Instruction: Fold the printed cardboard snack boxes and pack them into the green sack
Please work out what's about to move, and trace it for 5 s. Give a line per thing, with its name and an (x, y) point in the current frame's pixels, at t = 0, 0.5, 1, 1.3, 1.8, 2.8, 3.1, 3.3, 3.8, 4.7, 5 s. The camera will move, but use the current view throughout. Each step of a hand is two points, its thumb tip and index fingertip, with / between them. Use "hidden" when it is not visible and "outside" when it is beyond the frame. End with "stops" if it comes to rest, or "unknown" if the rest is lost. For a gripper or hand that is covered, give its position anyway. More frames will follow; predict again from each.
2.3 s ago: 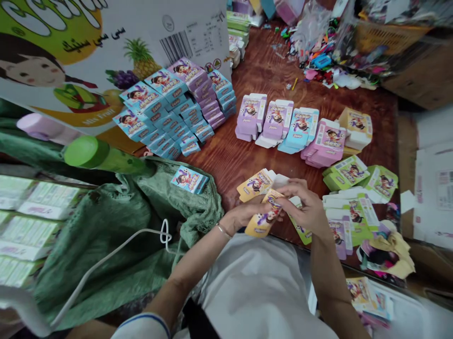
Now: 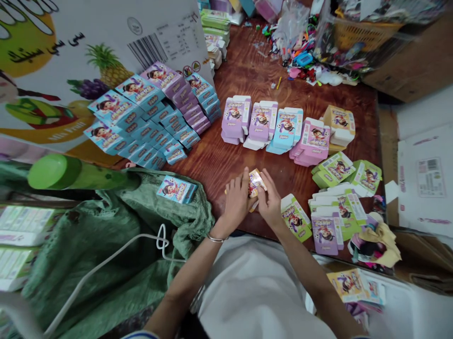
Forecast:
yellow snack box: (253, 184) (217, 183) (217, 183) (217, 183) (217, 183) (217, 183) (217, 183) (217, 183) (217, 183) (217, 183) hidden
yellow snack box: (248, 190) (252, 188) (251, 188) (252, 191) (257, 215) (272, 218) (275, 190) (272, 186) (268, 199) (265, 189) (221, 182)
left hand: (256, 190)/(245, 169) (250, 198)/(243, 179) (250, 195)/(242, 180) (248, 190)/(248, 183) (266, 189)/(272, 191) (281, 211)/(288, 206) (278, 182)/(275, 174) (268, 176)/(263, 163) (281, 191)/(269, 177) (269, 197)/(263, 172) (235, 187)/(225, 168)
right hand: (259, 189)/(259, 172) (254, 190)/(263, 180) (251, 187)/(257, 182) (251, 186)/(257, 180) (265, 189)/(269, 184) (283, 208)/(285, 214) (284, 184)/(283, 173) (277, 186)/(285, 171) (280, 177)/(280, 191) (274, 192)/(271, 180) (248, 183)/(253, 168)

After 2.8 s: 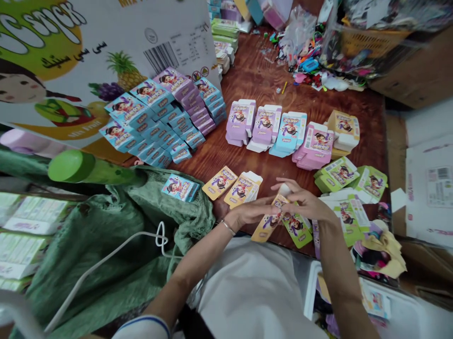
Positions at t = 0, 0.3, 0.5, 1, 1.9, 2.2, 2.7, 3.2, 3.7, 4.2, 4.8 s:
yellow snack box: (270, 218) (275, 190) (273, 186) (268, 198) (265, 190) (220, 182) (212, 191) stops
yellow snack box: (242, 190) (242, 190) (242, 190) (242, 190) (242, 190) (242, 190) (247, 190) (254, 194) (265, 219) (275, 198) (261, 211)
left hand: (281, 212)/(288, 208) (279, 184)/(276, 176) (269, 177)/(265, 164) (281, 192)/(270, 178) (270, 198)/(265, 174) (237, 187)/(228, 168) (247, 204)/(244, 188) (251, 207)/(246, 188) (274, 205)/(287, 208) (272, 190)/(262, 168) (268, 185)/(263, 181)
right hand: (283, 209)/(285, 215) (284, 186)/(285, 175) (278, 188)/(287, 173) (281, 179)/(281, 193) (275, 194)/(272, 181) (250, 184)/(255, 170) (247, 193)/(251, 179) (258, 186)/(263, 187) (283, 198)/(281, 188) (280, 200)/(290, 179) (274, 185)/(276, 193)

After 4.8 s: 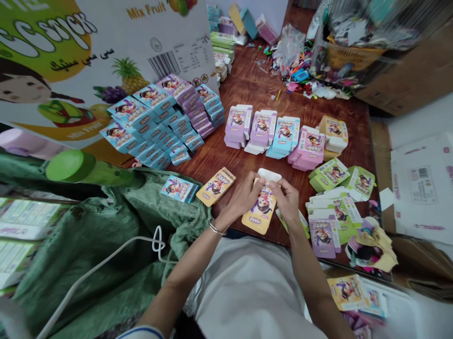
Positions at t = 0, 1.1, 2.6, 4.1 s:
yellow snack box: (260, 205) (251, 185) (212, 185) (212, 185)
yellow snack box: hidden hidden (265, 208) (260, 194)
left hand: (266, 182)/(261, 179) (249, 193)/(243, 169) (267, 203)/(274, 205) (255, 201)/(254, 179)
right hand: (272, 182)/(273, 190) (259, 186)/(255, 174) (271, 194)/(272, 187) (269, 181)/(265, 179)

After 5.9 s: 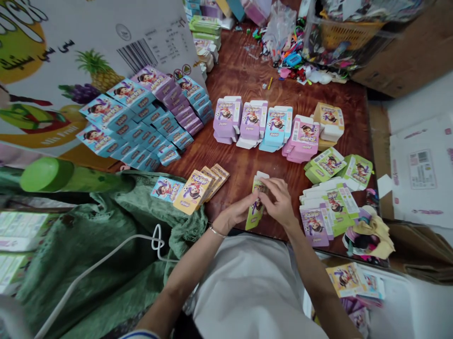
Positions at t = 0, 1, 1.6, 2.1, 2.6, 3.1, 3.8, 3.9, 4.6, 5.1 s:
green snack box: (256, 202) (275, 187) (262, 187) (225, 199) (234, 191) stops
purple snack box: (315, 226) (315, 226) (315, 226) (315, 226) (304, 218) (264, 215) (265, 226) (268, 212) (263, 196) (220, 205)
green snack box: hidden hidden hidden hidden hidden (312, 218) (312, 218) (312, 218) (312, 218) (306, 205)
left hand: (263, 188)/(272, 200) (276, 207)/(266, 174) (258, 197)/(254, 175) (237, 207)/(239, 194) (290, 211)/(289, 196) (272, 203)/(277, 208) (262, 190)/(265, 199) (276, 207)/(269, 191) (263, 205)/(260, 181) (235, 211)/(237, 195)
right hand: (262, 192)/(260, 181) (282, 186)/(288, 180) (273, 184)/(269, 177) (292, 213)/(304, 202) (315, 212)/(311, 209) (275, 202)/(277, 187) (273, 198)/(275, 211) (279, 195)/(278, 203) (273, 196)/(268, 185) (290, 205)/(297, 194)

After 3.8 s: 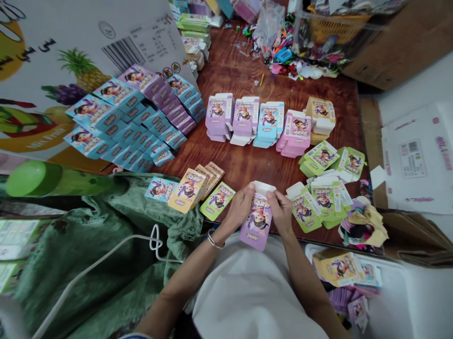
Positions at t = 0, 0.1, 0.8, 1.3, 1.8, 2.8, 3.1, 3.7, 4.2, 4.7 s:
purple snack box: (258, 218) (260, 205) (257, 191) (215, 202) (226, 196) stops
green snack box: (305, 209) (305, 209) (305, 209) (299, 198) (295, 209) (257, 204) (262, 196) (261, 203) (266, 188) (263, 193)
left hand: (255, 185)/(259, 193) (269, 201)/(263, 185) (258, 200)/(254, 177) (231, 208)/(232, 192) (292, 218)/(288, 200) (269, 192)/(272, 197) (268, 186)/(262, 182) (252, 178)/(255, 186) (269, 200)/(259, 174) (260, 202)/(257, 177)
right hand: (267, 193)/(270, 205) (272, 189)/(273, 197) (267, 191)/(262, 180) (285, 199)/(291, 188) (294, 204)/(302, 200) (267, 193)/(264, 180) (269, 194)/(270, 181) (263, 193)/(264, 182) (277, 186)/(276, 180) (273, 188)/(267, 180)

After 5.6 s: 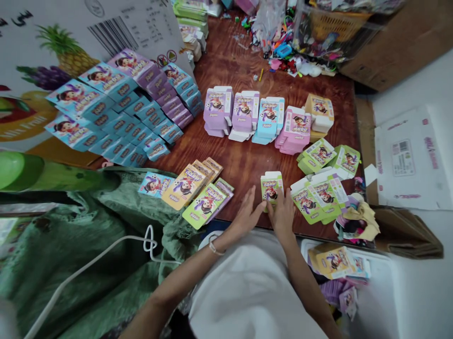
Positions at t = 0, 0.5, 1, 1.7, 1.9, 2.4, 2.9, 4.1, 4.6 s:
green snack box: (272, 191) (271, 198) (259, 206) (264, 193) (264, 201) (268, 182) (268, 182) (239, 170) (239, 170)
green snack box: (306, 202) (306, 202) (306, 202) (306, 202) (306, 202) (306, 202) (306, 202) (265, 201) (266, 190)
left hand: (263, 201)/(257, 186) (271, 185)/(272, 187) (270, 188)/(273, 195) (261, 172)/(260, 171) (275, 186)/(264, 175) (269, 192)/(264, 169) (266, 190)/(267, 167) (275, 188)/(280, 196) (263, 179)/(261, 167)
right hand: (265, 199)/(275, 188) (282, 185)/(272, 190) (271, 189)/(274, 176) (270, 183)/(272, 170) (276, 180)/(277, 193) (276, 175)/(275, 172) (281, 186)/(276, 176) (276, 188)/(280, 175) (269, 186)/(275, 171)

